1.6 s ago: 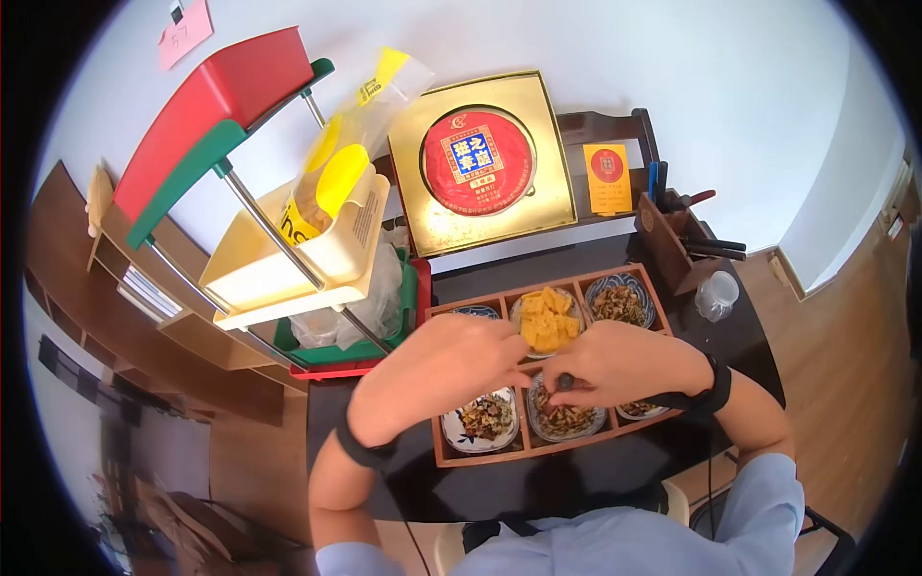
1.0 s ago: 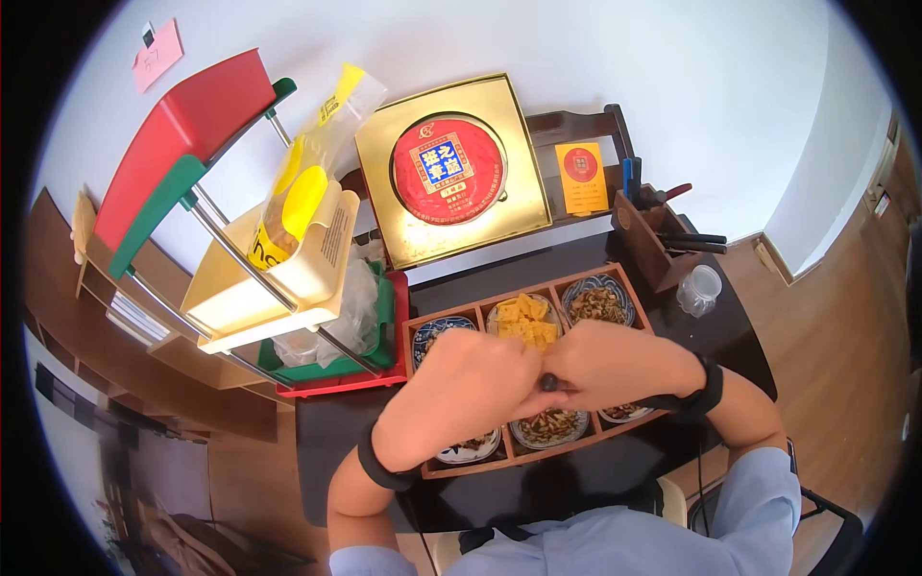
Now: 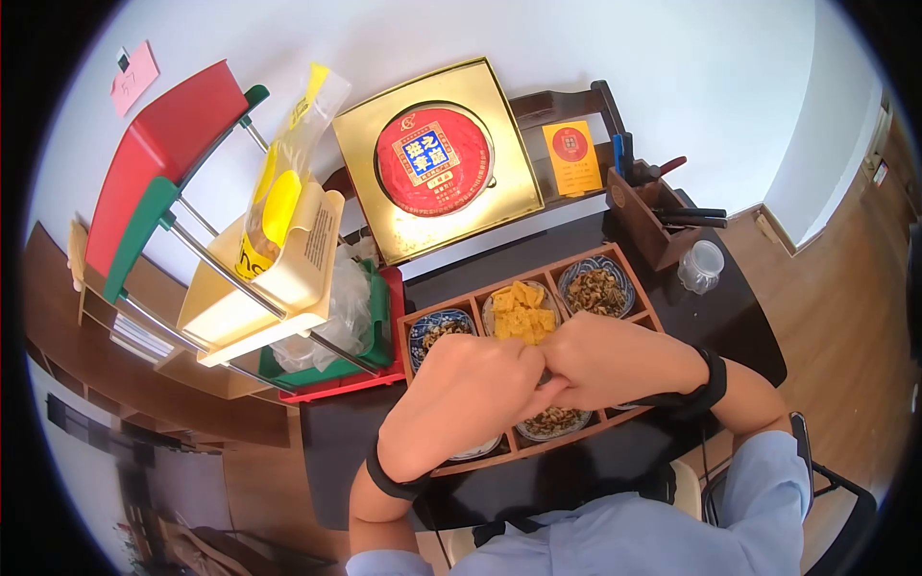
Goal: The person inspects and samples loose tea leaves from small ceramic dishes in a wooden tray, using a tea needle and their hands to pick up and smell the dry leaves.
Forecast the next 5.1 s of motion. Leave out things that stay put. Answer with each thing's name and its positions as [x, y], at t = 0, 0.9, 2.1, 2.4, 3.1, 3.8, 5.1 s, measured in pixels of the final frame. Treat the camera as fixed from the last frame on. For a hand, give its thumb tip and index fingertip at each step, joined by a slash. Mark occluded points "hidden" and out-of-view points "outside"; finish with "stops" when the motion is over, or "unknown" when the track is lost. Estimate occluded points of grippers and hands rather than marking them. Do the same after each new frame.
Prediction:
dark-handled tea needle: [546, 374] [545, 355] [546, 374] [546, 377] [550, 365] [552, 366] [550, 380]
left hand: [552, 384]/[513, 378] [549, 362]/[515, 359] [547, 379]/[514, 377] [546, 384]/[514, 380] [553, 372]/[519, 368] [557, 373]/[524, 370] [559, 383]/[525, 380]
right hand: [549, 394]/[559, 374] [547, 371]/[560, 357] [547, 387]/[563, 370] [551, 392]/[556, 374] [551, 379]/[566, 366] [556, 378]/[568, 366] [547, 399]/[562, 377]

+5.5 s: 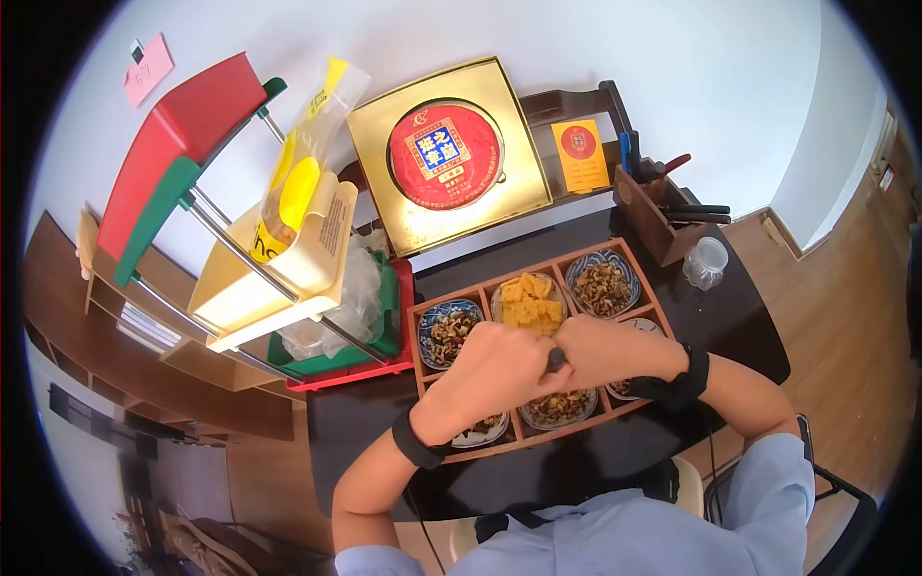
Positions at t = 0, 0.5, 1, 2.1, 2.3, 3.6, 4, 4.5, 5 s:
left hand: [559, 366]/[532, 365] [564, 370]/[531, 368] [560, 362]/[535, 365] [551, 365]/[527, 368] [549, 368]/[524, 370] [558, 353]/[533, 361] [574, 354]/[545, 361] stops
right hand: [550, 383]/[564, 366] [549, 385]/[566, 366] [552, 373]/[563, 370] [541, 381]/[559, 377] [539, 385]/[558, 378] [545, 373]/[566, 362] [561, 368]/[575, 356] [560, 382]/[576, 374] [565, 373]/[575, 361]

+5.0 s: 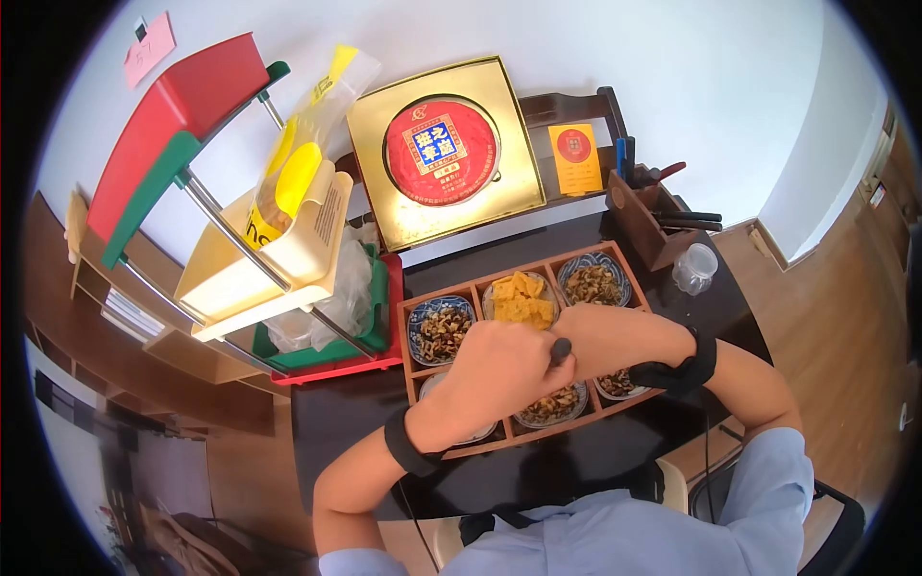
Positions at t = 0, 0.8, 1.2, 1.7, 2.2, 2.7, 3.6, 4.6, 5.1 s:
dark-handled tea needle: [559, 351] [549, 354] [551, 350] [550, 349] [554, 352] [554, 348] [552, 347] [543, 347] [538, 350]
left hand: [567, 358]/[534, 362] [553, 363]/[525, 366] [555, 356]/[530, 360] [555, 356]/[525, 360] [559, 358]/[532, 362] [558, 357]/[534, 361] [560, 356]/[530, 363] [552, 357]/[526, 361] [543, 362]/[518, 367]
right hand: [558, 371]/[567, 360] [546, 376]/[559, 372] [556, 374]/[562, 368] [548, 370]/[557, 357] [546, 371]/[555, 362] [551, 377]/[565, 373] [546, 374]/[563, 368] [542, 366]/[555, 356] [537, 378]/[553, 373]

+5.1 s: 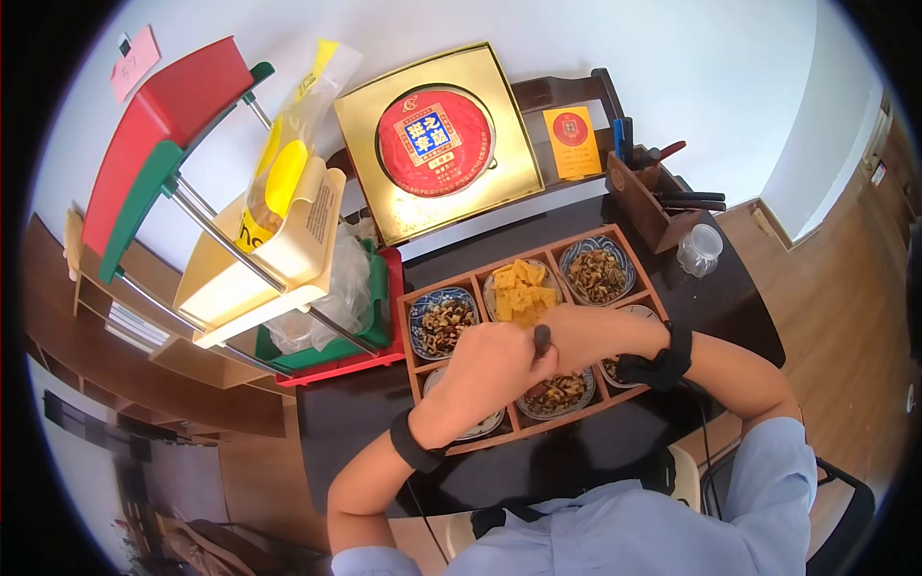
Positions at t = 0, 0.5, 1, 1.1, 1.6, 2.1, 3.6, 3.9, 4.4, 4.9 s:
dark-handled tea needle: [542, 340] [552, 341] [562, 344] [559, 342] [564, 343] [560, 329] [554, 333] [550, 335] [558, 344] [565, 345]
left hand: [547, 352]/[522, 358] [557, 352]/[528, 360] [568, 352]/[539, 363] [565, 349]/[536, 361] [573, 352]/[541, 361] [569, 339]/[537, 349] [564, 346]/[530, 351] [560, 348]/[530, 352] [566, 351]/[538, 357] [574, 353]/[543, 361]
right hand: [542, 369]/[558, 363] [553, 365]/[565, 362] [557, 364]/[568, 359] [555, 366]/[569, 362] [560, 363]/[574, 356] [557, 360]/[575, 359] [549, 356]/[563, 345] [545, 357]/[558, 347] [554, 365]/[569, 355] [558, 364]/[571, 357]

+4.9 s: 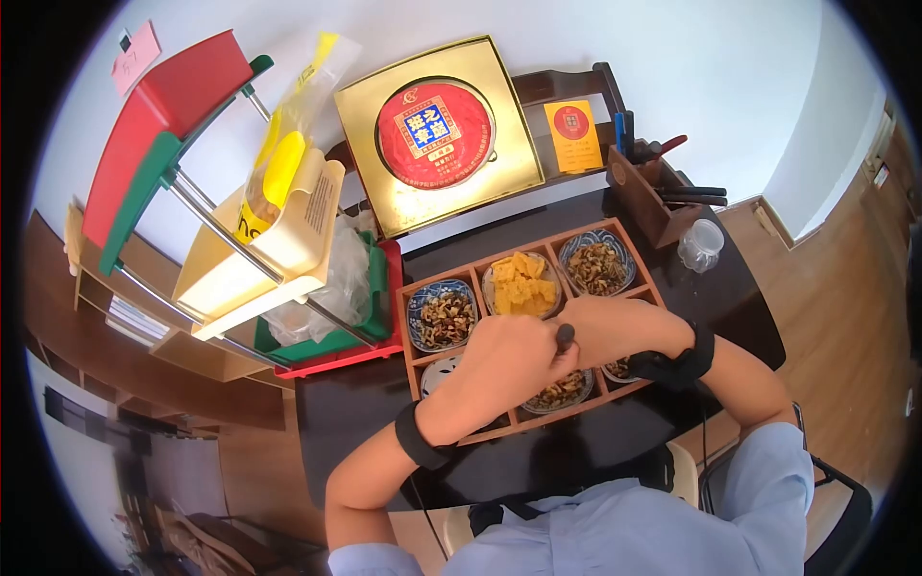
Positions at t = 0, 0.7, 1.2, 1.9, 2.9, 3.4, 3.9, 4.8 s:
dark-handled tea needle: [563, 338] [573, 343] [559, 361] [547, 361] [535, 354] [534, 353] [536, 337] hidden
left hand: [572, 347]/[541, 355] [574, 354]/[544, 357] [567, 367]/[534, 375] [554, 371]/[522, 376] [542, 359]/[516, 366] [543, 359]/[519, 366] [545, 350]/[518, 354] [613, 294]/[599, 315]
right hand: [556, 358]/[570, 351] [574, 362]/[579, 358] [562, 386]/[578, 381] [547, 387]/[559, 382] [530, 376]/[539, 368] [534, 372]/[541, 362] [536, 359]/[542, 345] [536, 365]/[542, 363]

